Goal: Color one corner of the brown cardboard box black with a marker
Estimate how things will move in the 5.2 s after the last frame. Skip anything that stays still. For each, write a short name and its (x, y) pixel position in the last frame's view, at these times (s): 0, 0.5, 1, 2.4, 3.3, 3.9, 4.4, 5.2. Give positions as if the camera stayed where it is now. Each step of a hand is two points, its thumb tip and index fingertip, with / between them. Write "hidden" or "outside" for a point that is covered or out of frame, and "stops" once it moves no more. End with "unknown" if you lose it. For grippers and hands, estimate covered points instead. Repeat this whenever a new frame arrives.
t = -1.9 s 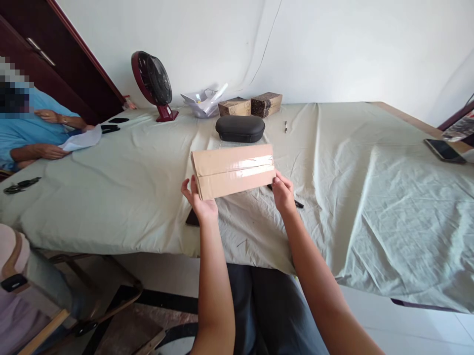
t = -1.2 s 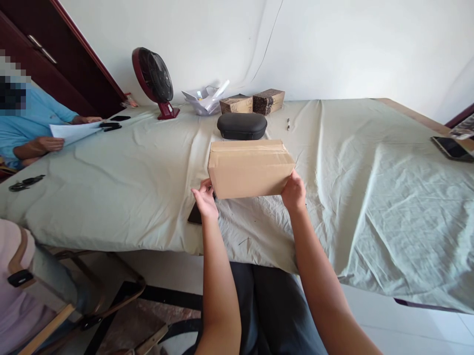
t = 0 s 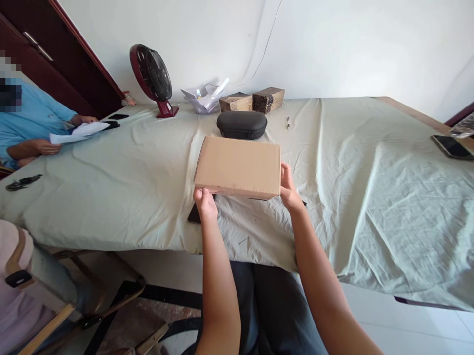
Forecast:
brown cardboard box: (238, 168) (237, 165) (254, 162) (247, 191) (240, 189) (245, 188) stops
black marker: (304, 203) (304, 203) (304, 203) (304, 203) (304, 203) (291, 195) (290, 187) (213, 150)
left hand: (205, 188)/(206, 176) (212, 180)/(219, 186) (225, 179)/(220, 196) (236, 188)/(221, 191) (224, 186)/(217, 167) (226, 181)/(223, 166) (228, 180)/(224, 161) (228, 173)/(222, 156)
right hand: (270, 184)/(273, 159) (279, 190)/(266, 176) (262, 190)/(268, 159) (265, 204)/(255, 178) (273, 188)/(270, 178) (281, 190)/(277, 183) (298, 185)/(288, 180) (237, 164)/(228, 163)

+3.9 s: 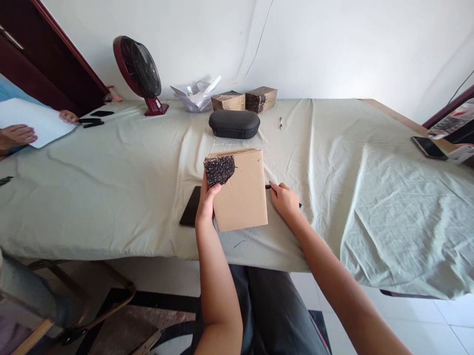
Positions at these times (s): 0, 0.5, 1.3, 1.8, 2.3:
black marker: (284, 196) (283, 190) hidden (203, 168) (248, 175)
left hand: (218, 183)/(215, 167) (220, 182)/(216, 162) (221, 175)/(215, 157) (222, 174)/(217, 158) (216, 176)/(213, 162)
right hand: (274, 190)/(270, 184) (291, 186)/(281, 180) (230, 166)/(221, 165) (231, 170)/(227, 176) (265, 167)/(267, 161)

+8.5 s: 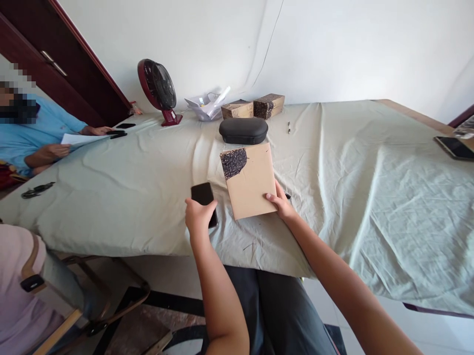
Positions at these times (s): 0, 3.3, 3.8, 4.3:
brown cardboard box: (249, 180) (257, 186) (248, 173) (251, 173)
black smartphone: (204, 202) (204, 212) stops
left hand: (215, 200)/(196, 197) (228, 193)/(238, 178) (213, 182)/(204, 171) (212, 185)/(218, 180)

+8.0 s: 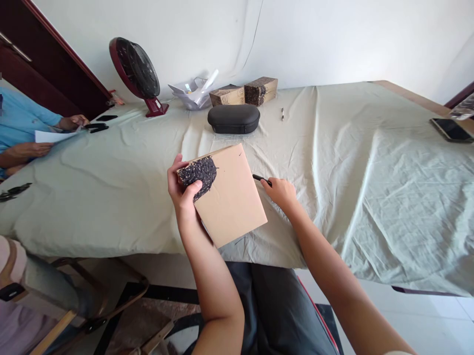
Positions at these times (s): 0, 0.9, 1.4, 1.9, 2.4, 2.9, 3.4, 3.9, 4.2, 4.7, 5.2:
brown cardboard box: (224, 193) (230, 189) (229, 189) (232, 187) (235, 190) (232, 189) (230, 187) (230, 187) (231, 188) (227, 191) (228, 191)
black marker: (267, 181) (322, 173) (240, 131) (265, 190) (250, 161) (254, 134) (261, 126) (278, 142) (285, 149) (281, 152) (259, 193)
left hand: (203, 183)/(189, 164) (220, 196)/(187, 153) (222, 196)/(191, 149) (240, 182)/(198, 146) (253, 187)/(216, 143) (249, 192)/(215, 147) (241, 195)/(205, 150) (234, 192)/(197, 151) (232, 190)/(196, 151) (228, 192)/(193, 153) (221, 185)/(191, 156)
right hand: (263, 180)/(267, 189) (306, 172)/(307, 170) (206, 147)/(214, 159) (221, 180)/(219, 186) (215, 168)/(221, 176) (209, 146)/(224, 162) (229, 143)/(240, 157) unknown

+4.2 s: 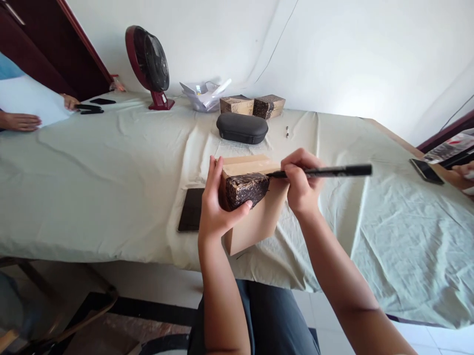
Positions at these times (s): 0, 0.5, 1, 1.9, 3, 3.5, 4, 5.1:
brown cardboard box: (253, 201) (247, 203) (245, 203) (245, 198) hidden hidden (233, 199) (241, 190)
black marker: (321, 172) (316, 173) (288, 212) (255, 226) (284, 195) (280, 196) (278, 195) (288, 202)
left hand: (252, 203)/(221, 157) (248, 204)/(217, 158) (239, 195)/(210, 160) (210, 212)/(206, 163) unknown
right hand: (284, 164)/(287, 177) (281, 167)/(283, 179) (268, 190)/(264, 197) (226, 214)/(226, 213) (288, 199)/(281, 194) (264, 193)/(264, 191) (272, 189)/(270, 193) (255, 221)/(263, 181)

